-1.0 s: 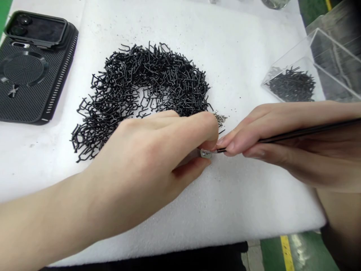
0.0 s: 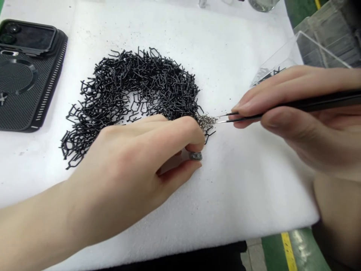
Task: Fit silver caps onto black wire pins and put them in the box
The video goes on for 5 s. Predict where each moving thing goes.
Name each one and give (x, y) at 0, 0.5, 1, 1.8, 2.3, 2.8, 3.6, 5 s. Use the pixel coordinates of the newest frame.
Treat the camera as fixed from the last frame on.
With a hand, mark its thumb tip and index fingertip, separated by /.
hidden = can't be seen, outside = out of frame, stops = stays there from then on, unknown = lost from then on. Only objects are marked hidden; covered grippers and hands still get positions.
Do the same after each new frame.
black tweezers: (293, 108) (304, 95) (299, 99) (293, 100) (291, 99) (296, 105) (274, 139) (272, 139)
left hand: (186, 150)/(190, 155) (183, 149)/(191, 154) (184, 150)/(192, 155) (187, 151)/(193, 157) (187, 150)/(195, 157) (187, 149)/(195, 155) (189, 150)/(192, 153) (197, 158)/(200, 146)
right hand: (244, 120)/(234, 115) (225, 120)/(229, 115) (224, 120)/(227, 118) (224, 118)/(227, 117) (224, 119)/(226, 118) (235, 121)/(240, 120) (219, 156)/(219, 157) (221, 154)/(219, 155)

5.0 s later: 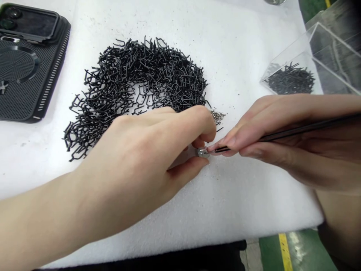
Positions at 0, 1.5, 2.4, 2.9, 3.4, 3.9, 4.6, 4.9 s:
black tweezers: (289, 133) (282, 133) (286, 134) (287, 133) (329, 160) outside (281, 184) (281, 184)
small silver metal jig: (202, 152) (203, 152) (203, 153) (203, 153) (202, 152) (199, 164) stops
left hand: (204, 153)/(207, 141) (196, 148)/(201, 149) (199, 146)/(201, 149) (194, 146)/(201, 148) (191, 147)/(202, 149) (198, 163)/(204, 163) (193, 167)/(194, 168) (191, 166)/(189, 174)

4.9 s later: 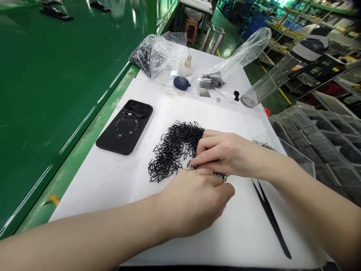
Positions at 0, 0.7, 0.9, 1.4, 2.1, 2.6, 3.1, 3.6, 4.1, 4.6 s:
small silver metal jig: (222, 198) (221, 196) (222, 196) (222, 184) (231, 177) (235, 175) (243, 165) stops
black wire pin: hidden (200, 147) (205, 142) (259, 154) (255, 156) (252, 158) (251, 169) (254, 167) (252, 167) (248, 168)
left hand: (214, 197)/(213, 204) (217, 199)/(222, 198) (217, 198)/(222, 198) (218, 190)/(230, 187) (225, 190)/(234, 176) (237, 197)/(239, 174) (242, 176)/(243, 165) (252, 176)/(241, 162) (254, 175)/(242, 163) (259, 177)/(237, 167)
right hand: (198, 164)/(191, 169) (206, 150)/(200, 155) (210, 142)/(204, 146) (250, 160)/(255, 153) (246, 157)/(256, 152) (244, 162)/(261, 154) (248, 174)/(260, 176) (234, 182)/(262, 172) (229, 181)/(252, 158) (222, 188)/(243, 153)

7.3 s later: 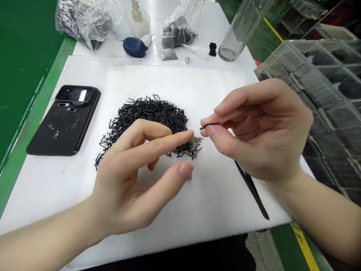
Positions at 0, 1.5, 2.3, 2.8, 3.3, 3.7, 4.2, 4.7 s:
black tweezers: (249, 183) (249, 183) (249, 183) (249, 183) (249, 183) (261, 181) (252, 180) (314, 86)
black wire pin: (209, 125) (212, 124) (220, 113) (264, 99) hidden hidden hidden hidden
left hand: (188, 163)/(204, 139) (186, 175)/(223, 128) (188, 181)/(220, 125) (184, 174)/(203, 169) (184, 175)/(199, 177) stops
right hand: (202, 129)/(217, 120) (205, 131)/(217, 120) (210, 122)/(235, 97) (261, 103)/(272, 97) unknown

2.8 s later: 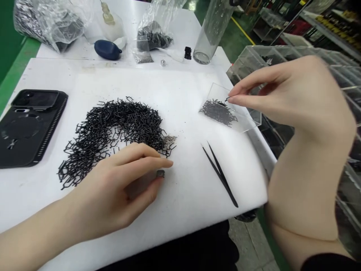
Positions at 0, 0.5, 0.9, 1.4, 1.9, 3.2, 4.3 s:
black tweezers: (219, 172) (219, 172) (216, 172) (213, 172) (240, 82) (212, 109) (209, 117)
left hand: (156, 175)/(174, 168) (156, 175)/(171, 176) (158, 175)/(171, 177) (160, 176)/(170, 178) (159, 175)/(170, 177) (158, 173)/(166, 174) (157, 172)/(164, 175)

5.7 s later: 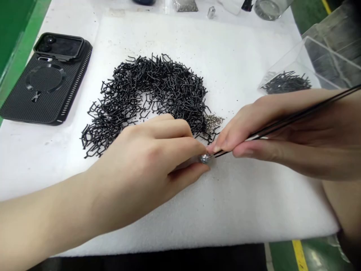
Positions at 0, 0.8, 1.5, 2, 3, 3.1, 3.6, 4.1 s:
black tweezers: (285, 123) (278, 122) (278, 120) (279, 121) (313, 79) (314, 79) (319, 77) (322, 76)
left hand: (204, 157)/(201, 159) (205, 156)/(200, 159) (204, 156)/(200, 160) (201, 156)/(199, 159) (197, 156)/(200, 158) stops
right hand: (222, 150)/(224, 155) (225, 152)/(224, 152) (221, 149)/(222, 151) (222, 150)/(225, 154) (233, 120)/(235, 116) (232, 120)/(233, 116) (233, 120)/(234, 117) (231, 122)/(231, 119)

